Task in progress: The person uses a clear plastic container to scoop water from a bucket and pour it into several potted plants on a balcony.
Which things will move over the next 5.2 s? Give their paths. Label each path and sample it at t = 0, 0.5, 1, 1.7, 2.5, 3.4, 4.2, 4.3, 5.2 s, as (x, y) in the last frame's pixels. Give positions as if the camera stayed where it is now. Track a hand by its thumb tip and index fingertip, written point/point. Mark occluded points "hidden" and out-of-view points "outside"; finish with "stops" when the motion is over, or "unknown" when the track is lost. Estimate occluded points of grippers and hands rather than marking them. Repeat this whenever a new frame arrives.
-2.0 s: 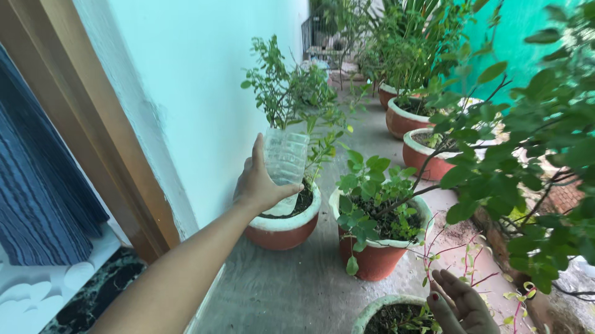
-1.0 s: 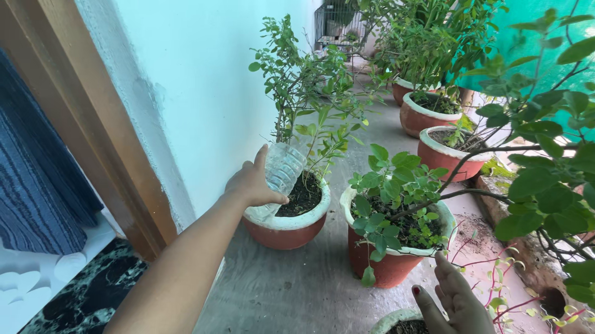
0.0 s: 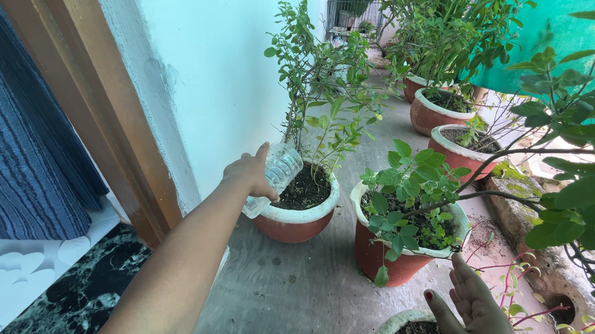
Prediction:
clear ribbed plastic container: (273, 178) (272, 179) (276, 178) (284, 167) (282, 165) (284, 164) (276, 175) stops
left hand: (275, 203)/(262, 142) (273, 204)/(263, 143) (274, 203)/(267, 143) (279, 192)/(278, 134) (275, 193)/(277, 133) (283, 190)/(277, 128) (271, 202)/(270, 140) stops
right hand: (428, 297)/(456, 259) (431, 294)/(461, 259) (433, 294)/(462, 259) (432, 293)/(460, 259) (431, 297)/(459, 260) (433, 295)/(462, 258) stops

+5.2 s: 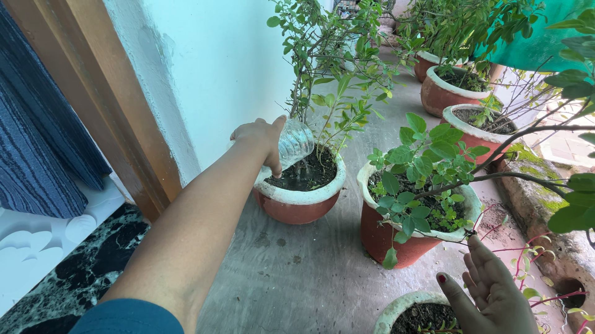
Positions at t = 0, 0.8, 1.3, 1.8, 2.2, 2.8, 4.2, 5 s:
clear ribbed plastic container: (282, 148) (405, 149) outside outside outside outside outside outside
left hand: (277, 178)/(280, 114) (417, 211)/(357, 78) outside outside outside outside outside outside
right hand: (445, 278)/(476, 241) (466, 317)/(483, 274) outside outside outside outside outside outside

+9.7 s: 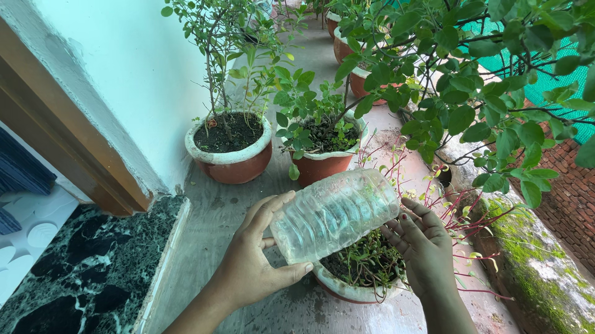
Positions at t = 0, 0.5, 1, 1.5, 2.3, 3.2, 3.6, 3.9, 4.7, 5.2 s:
clear ribbed plastic container: (334, 215) (334, 215) (334, 217) (332, 217) (330, 221) (329, 220) (327, 216) (329, 217) (329, 227) (329, 227)
left hand: (309, 267)/(293, 193) (309, 267)/(294, 192) (308, 269)/(293, 193) (307, 270)/(293, 196) (302, 272)/(292, 197) (303, 269)/(290, 196) (301, 267)/(287, 194) (303, 268)/(290, 195) (301, 276)/(292, 200) (300, 275)/(292, 201)

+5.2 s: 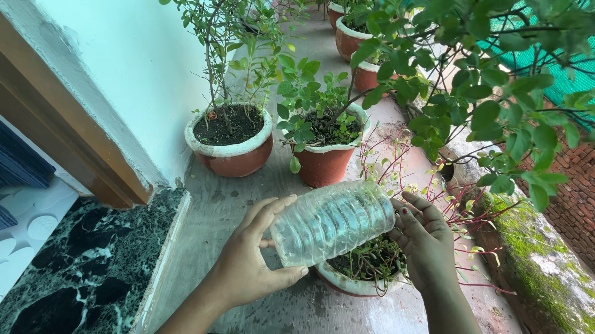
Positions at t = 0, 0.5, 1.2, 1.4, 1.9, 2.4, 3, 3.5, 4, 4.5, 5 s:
clear ribbed plastic container: (332, 223) (330, 217) (334, 216) (336, 217) (338, 216) (340, 219) (337, 211) (338, 211) (339, 212) (339, 215) (339, 217)

